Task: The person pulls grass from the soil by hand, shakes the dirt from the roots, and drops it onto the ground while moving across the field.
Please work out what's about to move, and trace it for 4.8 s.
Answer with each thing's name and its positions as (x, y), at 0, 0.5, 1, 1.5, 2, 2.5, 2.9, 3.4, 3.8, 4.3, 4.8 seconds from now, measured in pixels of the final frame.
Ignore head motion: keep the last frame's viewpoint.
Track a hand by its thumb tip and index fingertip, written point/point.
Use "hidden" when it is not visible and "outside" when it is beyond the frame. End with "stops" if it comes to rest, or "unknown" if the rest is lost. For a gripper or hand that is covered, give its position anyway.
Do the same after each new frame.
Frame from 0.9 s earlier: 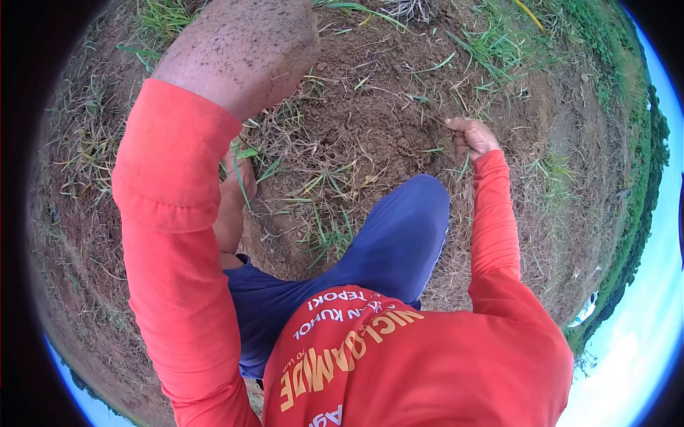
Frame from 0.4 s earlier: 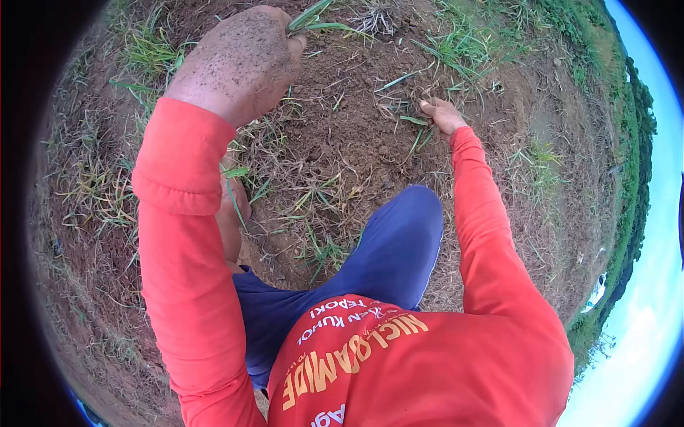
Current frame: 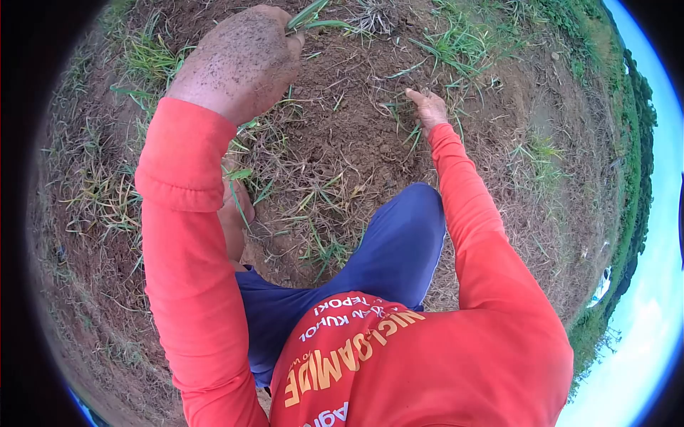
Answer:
grass tuft with a long yellow-tipped blade: (305, 19) (287, 18) (284, 23) (288, 27) (239, 46) (278, 33) (283, 30) (308, 22) (273, 10) (68, 159) hidden
small grass sprig with muddy roots: hidden hidden hidden hidden (425, 95) (433, 96) (430, 86) (433, 65) (315, 53) hidden hidden
left hand: (298, 37)/(275, 37) (286, 37)/(267, 47) (282, 44)/(264, 54) (279, 45)/(261, 45) (243, 58)/(224, 70) (297, 45)/(275, 63) (298, 45)/(273, 60) (343, 42)/(325, 57) (312, 14)/(302, 34) (87, 165)/(79, 159) unknown
right hand: (408, 93)/(410, 97) (376, 104)/(386, 103) (409, 76)/(413, 86) (389, 106)/(402, 107) (429, 83)/(433, 90) (433, 93)/(438, 94) (429, 85)/(426, 86) (427, 67)/(417, 68) (362, 66)/(361, 54) (383, 114)/(383, 123) (385, 111)/(383, 123)

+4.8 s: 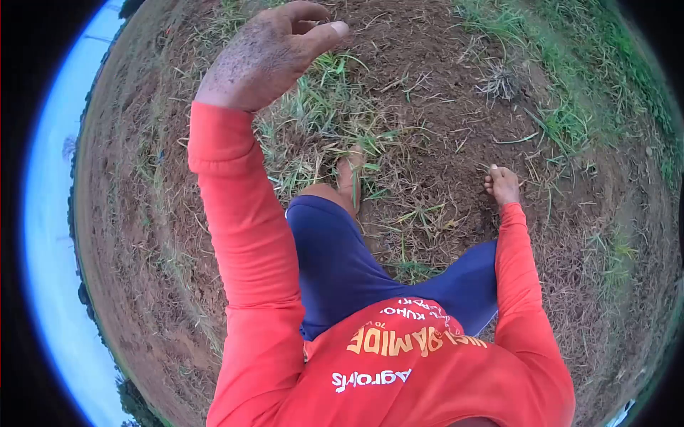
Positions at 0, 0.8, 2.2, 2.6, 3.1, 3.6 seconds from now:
green grass shoots with pale roots: hidden (554, 118) (559, 115) (541, 111) (513, 39) hidden
left hand: (344, 40)/(325, 25) (418, 154)/(412, 125) (423, 182)/(416, 148) (445, 167)/(447, 135) (445, 34)/(440, 42) unknown
right hand: (492, 165)/(488, 174) (545, 125)/(548, 122) (555, 118)/(559, 117) (534, 99)/(538, 98) (516, 34)/(515, 40) unknown

